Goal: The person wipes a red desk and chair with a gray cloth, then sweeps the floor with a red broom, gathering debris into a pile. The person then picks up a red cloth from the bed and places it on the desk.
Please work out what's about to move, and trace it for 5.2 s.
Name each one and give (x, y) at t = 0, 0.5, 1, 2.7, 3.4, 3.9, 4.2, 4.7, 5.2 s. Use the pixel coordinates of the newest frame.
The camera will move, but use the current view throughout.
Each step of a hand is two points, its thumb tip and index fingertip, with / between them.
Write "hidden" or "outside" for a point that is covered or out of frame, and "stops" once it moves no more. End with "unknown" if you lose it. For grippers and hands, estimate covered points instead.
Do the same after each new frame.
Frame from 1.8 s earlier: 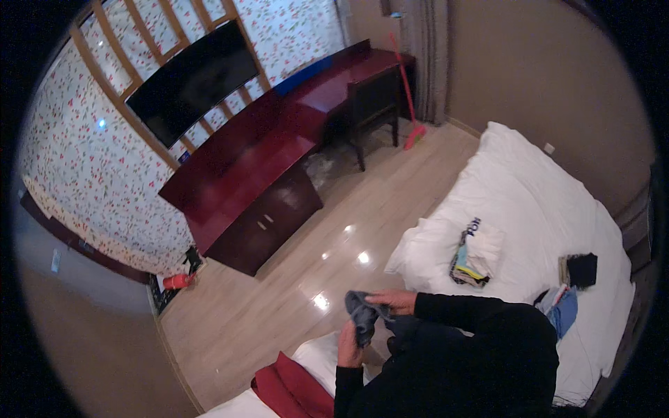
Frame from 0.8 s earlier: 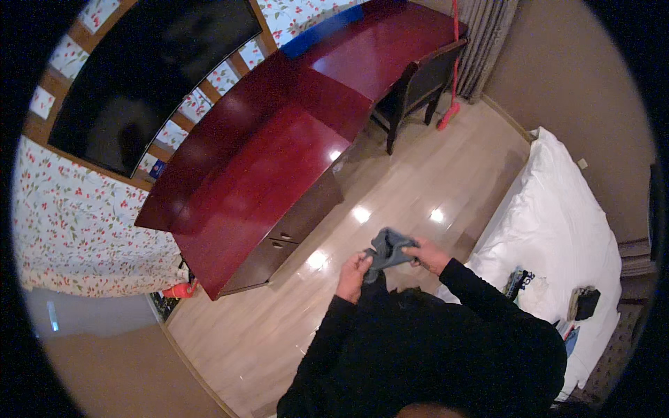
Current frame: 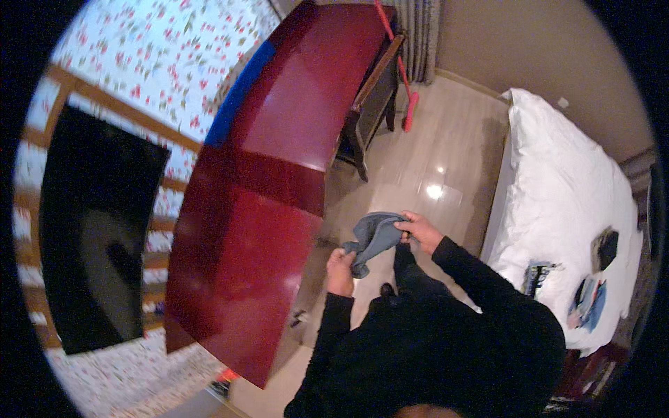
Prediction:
gray cloth: (374, 235) (348, 106) (365, 84) (356, 102) (362, 97) (365, 90) (387, 59) (386, 73) (380, 79)
dark wooden chair: (372, 104) (372, 104) (389, 85) (389, 99) (393, 96) (381, 104) (370, 119) (370, 117) (377, 123)
left hand: (352, 252)/(350, 251) (346, 128)/(341, 114) (370, 103)/(370, 92) (373, 107)/(363, 104) (378, 107)/(368, 100) (377, 100)/(371, 96) (395, 70)/(389, 66) (391, 89)/(379, 81) (388, 85)/(381, 82)
right hand: (396, 224)/(393, 220) (363, 113)/(359, 101) (374, 88)/(373, 79) (376, 101)/(367, 94) (383, 98)/(374, 90) (385, 90)/(375, 84) (403, 62)/(396, 57) (405, 65)/(395, 62) (399, 72)/(386, 69)

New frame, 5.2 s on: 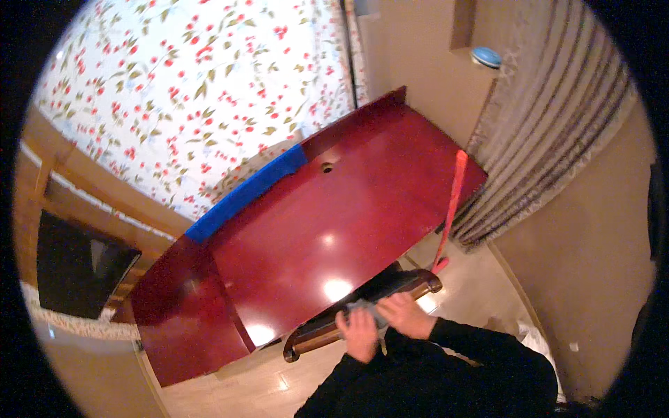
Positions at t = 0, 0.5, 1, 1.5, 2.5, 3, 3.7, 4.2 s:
gray cloth: (366, 310) (339, 323) (327, 326) (339, 321) (385, 299) (301, 338) (309, 329) (307, 339)
dark wooden chair: (355, 311) (364, 308) (366, 309) (371, 308) (357, 311) (363, 309) (355, 318) (364, 312)
left hand: (370, 320)/(366, 311) (347, 336)/(338, 322) (336, 339)/(326, 328) (344, 332)/(337, 320) (385, 312)/(380, 300) (309, 352)/(301, 339) (329, 342)/(316, 330) (316, 347)/(309, 339)
right hand: (390, 320)/(380, 306) (361, 333)/(352, 319) (349, 339)/(341, 327) (360, 331)/(352, 318) (403, 309)/(397, 294) (324, 349)/(315, 335) (338, 339)/(326, 326) (331, 347)/(321, 336)

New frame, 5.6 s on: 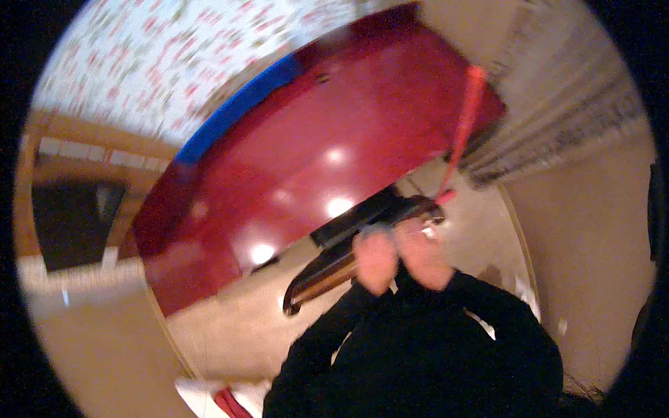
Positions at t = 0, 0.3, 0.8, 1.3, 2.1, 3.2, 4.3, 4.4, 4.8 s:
gray cloth: (378, 230) (401, 220) (349, 255) (357, 244) (330, 249) (307, 310) (275, 294) (270, 277) (270, 221)
dark wooden chair: (350, 251) (362, 246) (368, 245) (367, 229) (352, 226) (347, 254) (370, 244) stops
left hand: (390, 248)/(387, 239) (409, 236)/(404, 224) (365, 268)/(354, 255) (368, 259)/(358, 248) (343, 263)/(325, 255) (314, 314)/(304, 308) (275, 295)/(276, 285) (267, 281)/(265, 272) (250, 237)/(243, 229)
right hand: (408, 252)/(403, 230) (429, 233)/(418, 216) (378, 262)/(364, 248) (384, 252)/(368, 237) (358, 253)/(339, 242) (317, 316)/(297, 310) (278, 294)/(263, 284) (270, 273)/(261, 260) (290, 210)/(292, 196)

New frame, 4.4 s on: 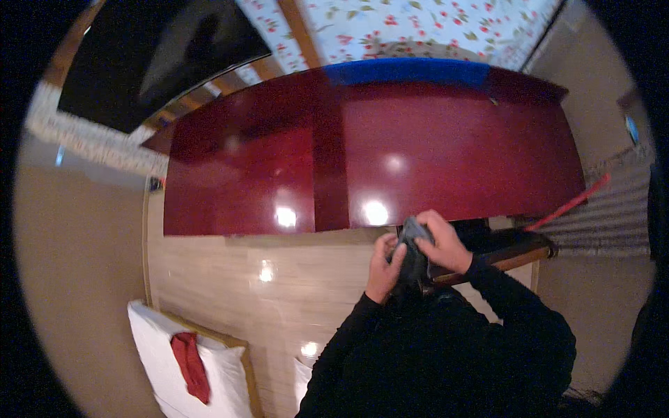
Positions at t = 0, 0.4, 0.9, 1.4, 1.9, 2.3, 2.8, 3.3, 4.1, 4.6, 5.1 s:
gray cloth: (413, 242) (423, 186) (406, 187) (408, 185) (405, 184) (404, 185) (403, 189) (409, 192) (408, 192) (413, 190) (416, 188)
left hand: (405, 245)/(397, 234) (388, 190)/(388, 178) (392, 197)/(385, 175) (396, 201)/(395, 180) (390, 200)/(389, 176) (391, 200)/(388, 179) (390, 205)/(387, 184) (397, 207)/(392, 188) (395, 208)/(390, 188) (402, 203)/(396, 186) (405, 202)/(400, 184)
right hand: (422, 238)/(420, 220) (447, 187)/(453, 176) (425, 187)/(433, 173) (418, 192)/(426, 171) (413, 189)/(423, 172) (411, 190)/(421, 172) (411, 193)/(421, 177) (416, 194)/(425, 179) (416, 195)/(425, 178) (420, 193)/(429, 177) (422, 188)/(430, 172)

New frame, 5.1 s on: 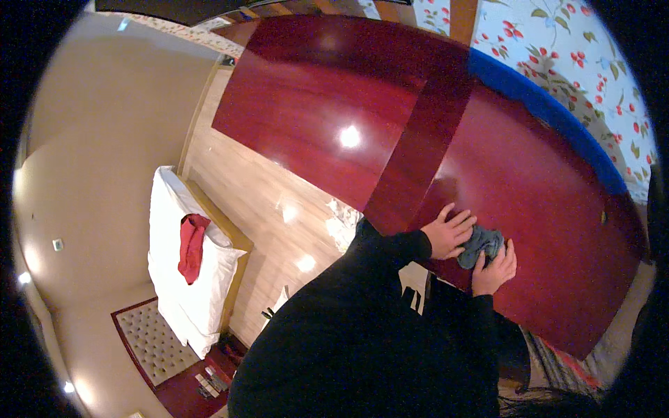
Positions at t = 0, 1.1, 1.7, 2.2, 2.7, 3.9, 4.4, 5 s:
gray cloth: (480, 246) (474, 245) (468, 237) (468, 233) stops
left hand: (461, 250)/(469, 230) (455, 249)/(462, 229) (449, 238)/(458, 215) (448, 230)/(457, 208) (451, 231)/(460, 208) stops
right hand: (484, 251)/(503, 243) (479, 253)/(498, 245) (468, 241)/(486, 231) (468, 233)/(487, 226) (471, 233)/(489, 226) stops

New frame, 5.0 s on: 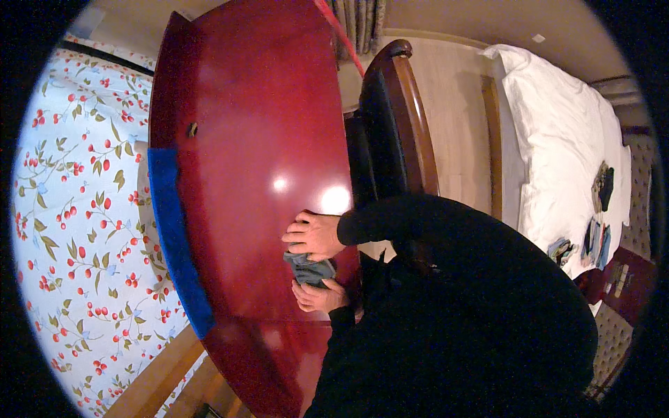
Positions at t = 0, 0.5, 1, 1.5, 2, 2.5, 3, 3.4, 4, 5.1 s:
gray cloth: (310, 269) (312, 268) (314, 267) (311, 263) (268, 224) (254, 233) stops
red broom: (343, 38) (343, 38) (343, 38) (343, 38) (343, 38) outside (465, 113) (433, 93) (379, 74) (464, 79)
dark wooden chair: (395, 141) (395, 141) (395, 141) (395, 141) (395, 141) (395, 141) (385, 142) (382, 140) (375, 116) (354, 111)
left hand: (324, 276)/(301, 281) (324, 276)/(302, 281) (324, 275)/(305, 280) (323, 271)/(303, 276) (270, 251)/(252, 258) (454, 210)/(410, 179) (396, 173)/(366, 174) (386, 146)/(360, 149) (403, 129)/(367, 124) (475, 103)/(469, 113)
right hand: (311, 262)/(293, 249) (313, 261)/(294, 248) (314, 257)/(295, 246) (307, 250)/(290, 240) (293, 169)/(286, 155) outside (496, 135)/(497, 139) (460, 137)/(465, 142) (400, 101)/(408, 105) (482, 120)/(488, 129)

